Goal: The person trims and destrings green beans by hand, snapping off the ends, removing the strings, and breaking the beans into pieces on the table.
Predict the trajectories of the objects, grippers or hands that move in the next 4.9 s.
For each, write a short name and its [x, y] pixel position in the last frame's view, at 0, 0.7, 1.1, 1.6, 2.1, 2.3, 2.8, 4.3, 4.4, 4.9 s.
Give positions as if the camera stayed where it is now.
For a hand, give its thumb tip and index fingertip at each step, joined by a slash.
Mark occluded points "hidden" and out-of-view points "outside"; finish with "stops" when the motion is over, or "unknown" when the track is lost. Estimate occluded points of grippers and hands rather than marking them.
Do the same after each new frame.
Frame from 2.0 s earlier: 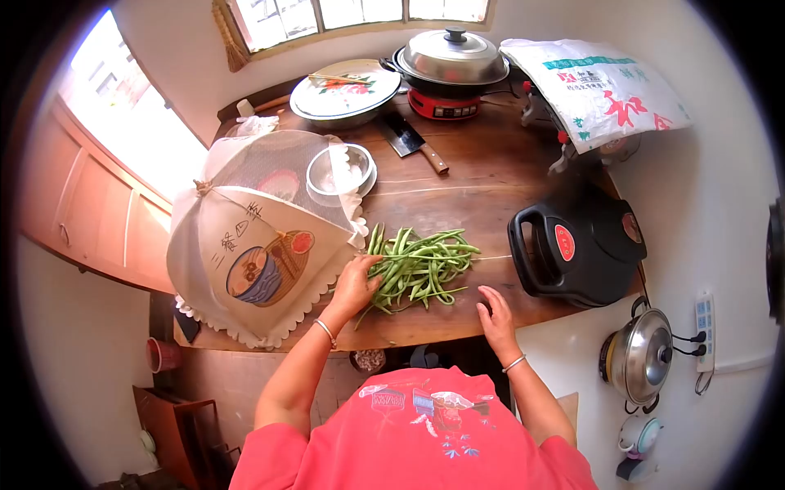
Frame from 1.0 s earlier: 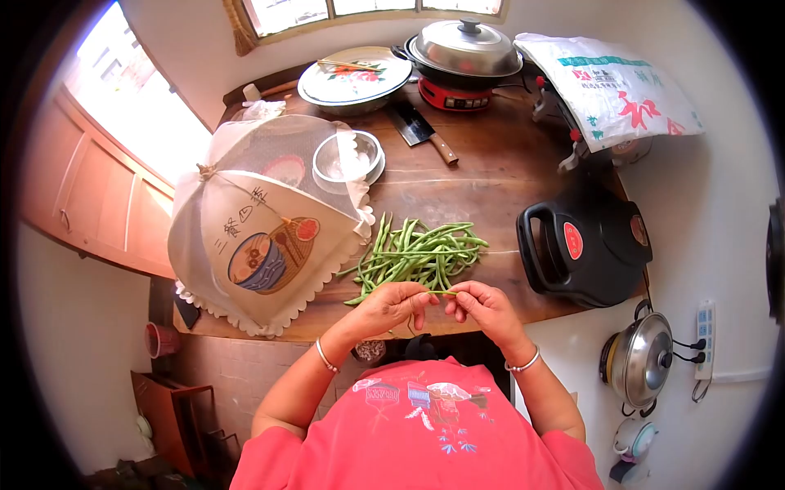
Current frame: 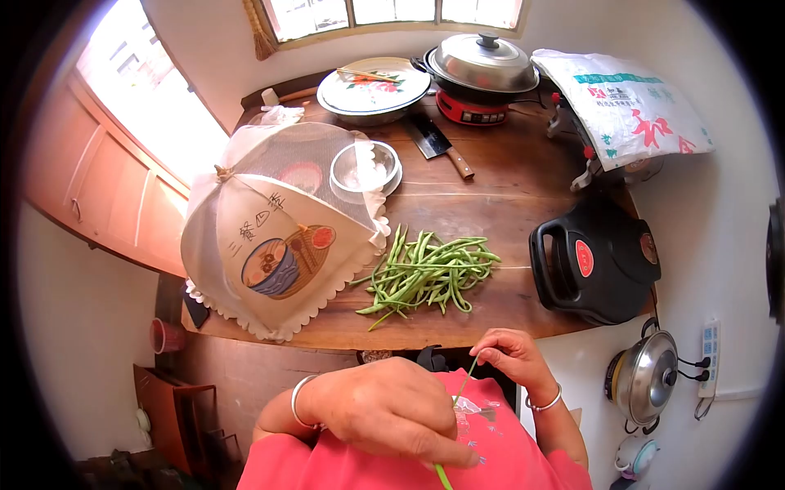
thin stringy green bean: [464, 385] [475, 395] [525, 290] [524, 259] stops
long curly green bean: hidden hidden hidden hidden hidden hidden hidden [436, 256] [436, 255] [358, 242]
left hand: [439, 455]/[468, 439] [441, 474]/[465, 467] [394, 255]/[387, 225] [391, 305]/[394, 295] [387, 291]/[385, 287] [384, 272]/[382, 268] [380, 323]/[380, 313] [401, 263]/[405, 259] [395, 254]/[397, 247] [413, 275]/[416, 262]
right hand: [480, 351]/[474, 353] [502, 354]/[498, 359] [535, 316]/[531, 314] [520, 301]/[522, 289] [489, 312]/[487, 300] [470, 310]/[464, 299] [461, 312]/[456, 304] [485, 303]/[482, 298] [487, 307]/[488, 299] [512, 313]/[517, 312]

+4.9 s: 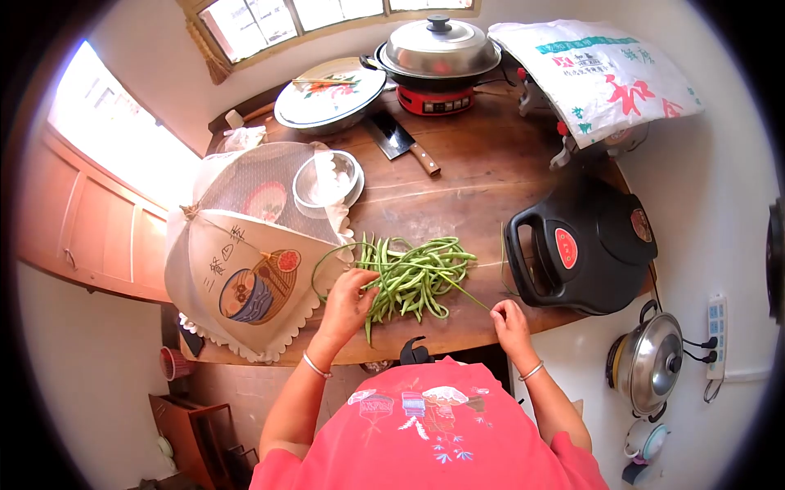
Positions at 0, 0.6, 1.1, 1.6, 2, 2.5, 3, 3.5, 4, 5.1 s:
short thin bean piece: [467, 294] [498, 276] [497, 270] stops
thick wavy green bean: hidden hidden [427, 271] [432, 282] [439, 285] [431, 291] [393, 343] [393, 345] [402, 336] [383, 268]
left hand: [376, 290]/[378, 277] [387, 258]/[384, 253] [410, 286]/[410, 275] [418, 295]/[417, 283] [429, 299]/[431, 284] [428, 299]/[433, 280] [431, 298]/[428, 309] [441, 304]/[435, 299] [437, 288]/[438, 291] [330, 232]/[337, 226]
right hand: [492, 314]/[497, 312] [504, 312]/[505, 308] [454, 281]/[451, 259] [451, 288]/[454, 279] [452, 289]/[455, 288] [445, 299]/[444, 295] [452, 305]/[452, 299] [446, 301]/[452, 298] [449, 280]/[446, 292] [443, 313]/[439, 304]

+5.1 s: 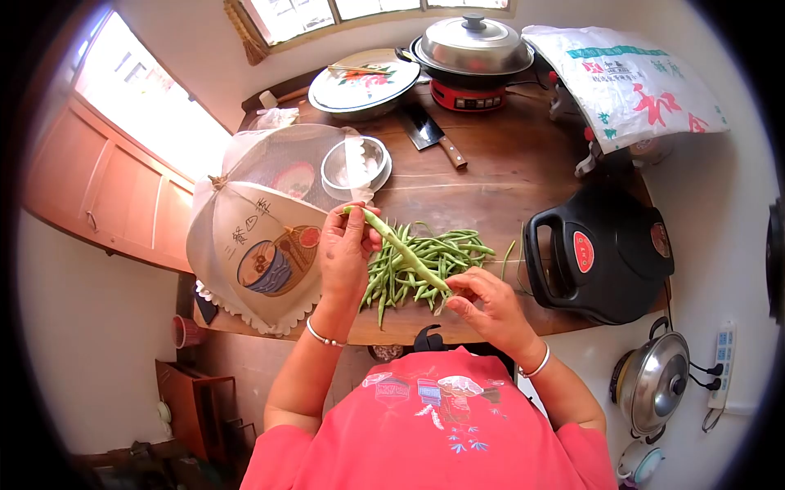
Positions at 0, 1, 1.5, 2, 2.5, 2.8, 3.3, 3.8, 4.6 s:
thick wavy green bean: [400, 247] [451, 315] [458, 317] [331, 235] [398, 252] [419, 257] [437, 277] [447, 300] [331, 288]
left hand: [353, 208]/[360, 204] [442, 329]/[452, 308] [442, 325]/[455, 315] [289, 216]/[299, 205] [359, 227]/[366, 226] [379, 239]/[381, 242] [404, 282]/[405, 277] [443, 312]/[440, 299] [335, 238]/[341, 242]
right hand: [454, 298]/[451, 288] [468, 315]/[469, 317] [468, 316]/[465, 325] [508, 296]/[498, 299] [457, 297]/[447, 298] [464, 282]/[454, 286] [484, 273]/[480, 271] [459, 305]/[457, 306] [506, 309]/[506, 299]

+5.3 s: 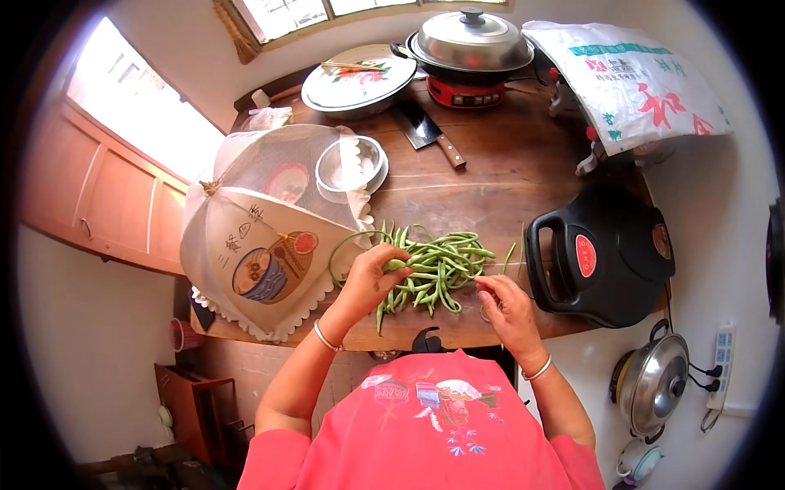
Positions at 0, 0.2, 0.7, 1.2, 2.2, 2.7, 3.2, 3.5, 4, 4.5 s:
thick wavy green bean: [392, 265] [408, 280] [354, 294] [357, 292] [432, 288] [325, 271] [374, 285] [371, 287] [443, 319] [448, 308]
thick straight green bean: hidden [431, 272] [395, 257] [408, 258] [460, 278] [334, 221] [397, 240] [415, 257] [453, 298] [456, 288]
left hand: [408, 271]/[405, 259] [420, 282]/[421, 267] [433, 294]/[445, 283] [439, 297]/[456, 282] [441, 296]/[456, 272] [284, 208]/[289, 195] [343, 216]/[349, 208] [346, 225]/[353, 212] [437, 311]/[443, 301] [443, 298]/[450, 287]
right hand: [483, 296]/[482, 281] [456, 294]/[457, 281] [473, 305]/[476, 299] [475, 304]/[471, 307] [475, 290]/[469, 301] [498, 311]/[494, 312] [464, 294]/[463, 274] [472, 291]/[464, 289] [458, 305]/[462, 300] [463, 290]/[456, 293]

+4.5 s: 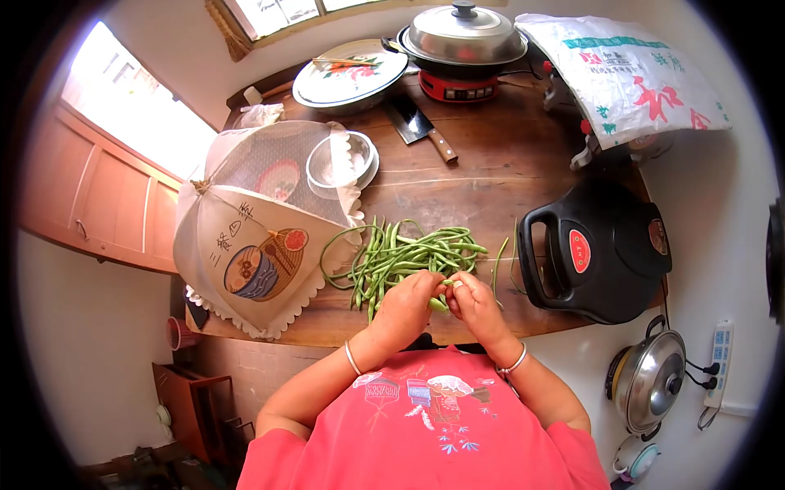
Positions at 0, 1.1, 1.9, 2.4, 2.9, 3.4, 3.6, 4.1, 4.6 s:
thick wavy green bean: [437, 305] [388, 254] [330, 279] [371, 255] [347, 271] [298, 266] [232, 264] [202, 282] [277, 281]
thick straight green bean: [445, 284] [391, 245] [342, 277] [374, 242] [361, 279] [310, 262] [241, 256] [214, 274] [277, 268]
long slender green bean: hidden hidden [389, 264] [416, 214] [387, 274] [362, 261] [328, 265] [318, 274] [363, 283]
left hand: [432, 295]/[438, 284] [389, 257]/[393, 245] [317, 230]/[324, 228] [399, 240]/[404, 241] [361, 227]/[374, 224] [259, 220]/[276, 219] [174, 245]/[187, 235] [149, 271]/[158, 262] [290, 256]/[298, 250]
right hand: [453, 286]/[446, 290] [478, 292]/[476, 274] [463, 260]/[469, 256] [445, 263]/[445, 254] [443, 321]/[429, 311] [466, 298]/[467, 291] [471, 289]/[472, 283] [476, 281]/[477, 279] [470, 286]/[468, 278]

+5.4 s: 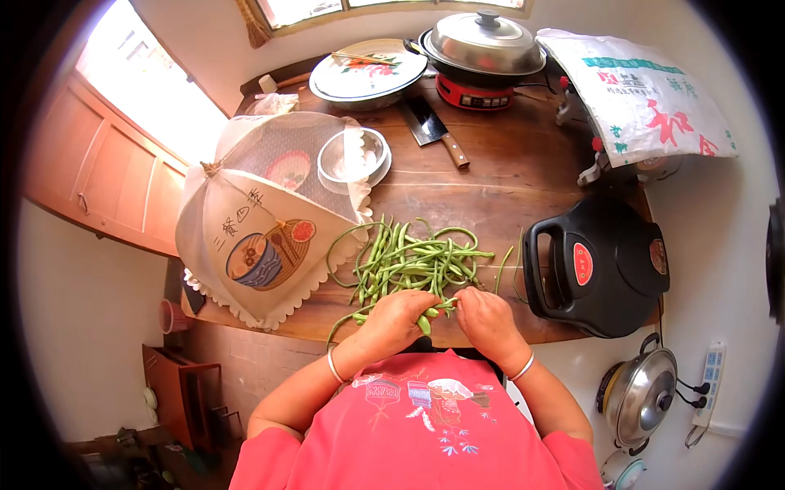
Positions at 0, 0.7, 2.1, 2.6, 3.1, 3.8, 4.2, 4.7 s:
thick wavy green bean: [423, 323] [397, 272] [305, 284] [309, 268] [304, 290] [309, 307] [309, 313] [308, 307]
thick straight green bean: [430, 312] [407, 267] [308, 271] [311, 256] [308, 280] [309, 296] [310, 301] [310, 295]
long slender green bean: [350, 317] hidden [348, 318] [337, 326] [319, 336] [319, 341] [314, 339] [310, 340]
long slender green bean: hidden hidden [384, 279] [393, 277] [383, 299] [354, 327] stops
left hand: [430, 320]/[439, 305] [409, 267]/[402, 264] [341, 273]/[342, 268] [333, 256]/[331, 255] [321, 286]/[320, 284] [328, 297]/[327, 303] [323, 307]/[319, 302] [315, 300]/[315, 288]
right hand: [457, 306]/[457, 298] [478, 304]/[473, 293] [446, 306]/[447, 304] [470, 307]/[464, 306] [465, 314]/[457, 305] [385, 274]/[387, 267] [384, 271]/[384, 272] [386, 267]/[384, 267]

